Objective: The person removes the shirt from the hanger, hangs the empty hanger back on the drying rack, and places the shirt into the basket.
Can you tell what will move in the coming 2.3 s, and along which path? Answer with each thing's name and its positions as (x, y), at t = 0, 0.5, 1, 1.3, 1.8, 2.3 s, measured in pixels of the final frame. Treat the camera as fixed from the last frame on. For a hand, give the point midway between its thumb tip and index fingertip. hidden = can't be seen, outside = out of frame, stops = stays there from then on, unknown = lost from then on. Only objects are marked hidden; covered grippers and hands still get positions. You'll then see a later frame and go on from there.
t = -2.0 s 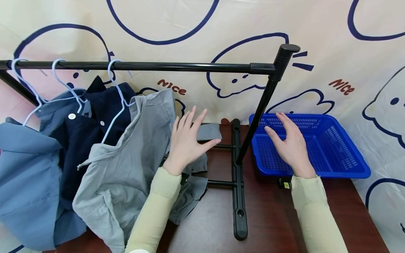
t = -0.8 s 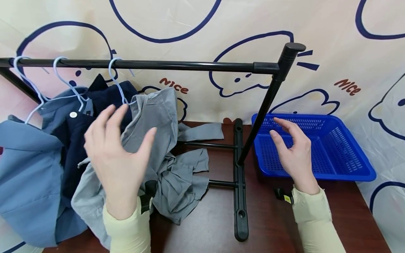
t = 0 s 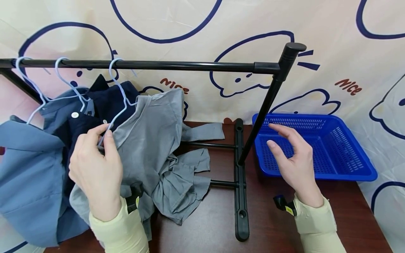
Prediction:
gray shirt: (146, 158) (152, 152) (163, 145) (170, 146) (181, 153) (187, 160)
light blue hanger: (128, 110) (134, 105) (141, 98) (148, 105) (163, 117) (180, 127)
left hand: (103, 128) (104, 121) (105, 112) (112, 115) (124, 123) (141, 130)
right hand: (265, 133) (259, 135) (256, 135) (256, 135) (261, 133) (271, 130)

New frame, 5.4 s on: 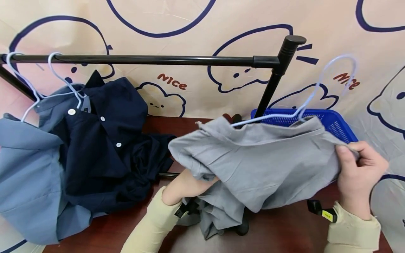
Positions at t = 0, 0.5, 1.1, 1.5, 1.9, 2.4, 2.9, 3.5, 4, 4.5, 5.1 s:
gray shirt: (253, 169) (241, 179) (235, 183) (234, 184) (232, 185) (231, 185) (231, 185) (234, 183) (234, 183) (234, 184) (237, 182)
light blue hanger: (294, 122) (257, 142) (247, 144) (242, 147) (243, 149) (248, 152) (258, 154) (275, 147) (277, 146) (281, 143) (287, 138)
left hand: (217, 165) (204, 166) (193, 144) (198, 152) (197, 152) (205, 158) (207, 159) (191, 156) (196, 156) (188, 163) (197, 167)
right hand: (336, 149) (308, 165) (297, 165) (280, 158) (273, 159) (262, 157) (262, 156) (275, 153) (278, 151) (280, 150) (289, 144)

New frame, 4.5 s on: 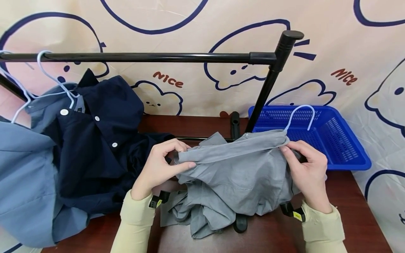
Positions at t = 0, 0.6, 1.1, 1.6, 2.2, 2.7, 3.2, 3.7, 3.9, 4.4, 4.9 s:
gray shirt: (232, 183) (235, 181) (245, 183) (242, 184) (232, 190) (229, 191) stops
light blue hanger: (278, 141) (285, 136) (283, 134) (264, 141) (255, 145) (240, 149) (230, 152) (227, 153) (225, 154) (208, 153) (189, 153)
left hand: (185, 162) (195, 167) (218, 187) (227, 182) (180, 140) (204, 143) (223, 147) (224, 145) (223, 146) (204, 140) (186, 138)
right hand: (278, 148) (286, 142) (288, 140) (274, 147) (265, 149) (252, 154) (240, 157) (235, 156) (235, 156) (242, 157) (246, 157)

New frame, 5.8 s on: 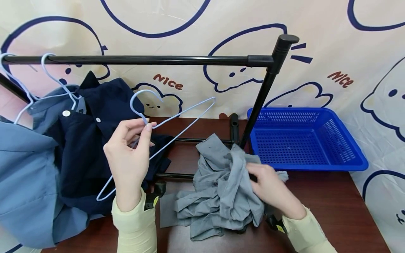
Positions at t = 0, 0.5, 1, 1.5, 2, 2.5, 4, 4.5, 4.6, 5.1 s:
light blue hanger: (154, 137) (146, 127) (142, 122) (137, 120) (131, 110) (122, 94) (131, 106) stops
left hand: (144, 124) (133, 113) (128, 108) (124, 106) (117, 93) (108, 76) unknown
right hand: (238, 178) (223, 180) (229, 123) (218, 66) (210, 58) (209, 58) (210, 60) (247, 68) (255, 75) (256, 136)

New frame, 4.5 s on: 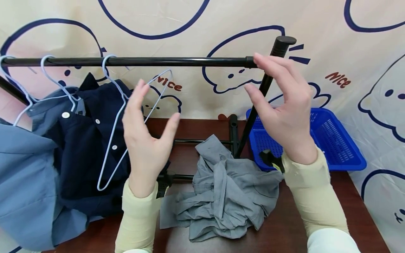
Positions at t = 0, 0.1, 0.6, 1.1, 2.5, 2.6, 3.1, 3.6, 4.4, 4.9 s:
gray shirt: (221, 196) (221, 196) (221, 196) (221, 196) (228, 186) (228, 186) (228, 184) (235, 177) (303, 131) (298, 129)
left hand: (160, 102) (175, 109) (214, 178) (203, 186) (211, 183) (212, 181) (215, 178) (219, 172) (277, 134) (284, 131)
right hand: (246, 69) (254, 76) (255, 136) (235, 186) (232, 190) (231, 189) (233, 187) (242, 178) (322, 139) (315, 128)

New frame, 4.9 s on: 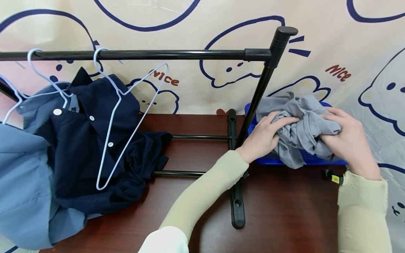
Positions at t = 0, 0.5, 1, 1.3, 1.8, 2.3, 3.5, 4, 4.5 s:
gray shirt: (299, 126) (292, 135) (288, 136) stops
left hand: (284, 126) (277, 135) (278, 147) (271, 147) (273, 146) (283, 139) (210, 136) (191, 129) (176, 129)
right hand: (315, 124) (306, 128) (292, 134) (284, 139) (283, 137) (294, 127) (265, 133) (242, 114) (211, 63)

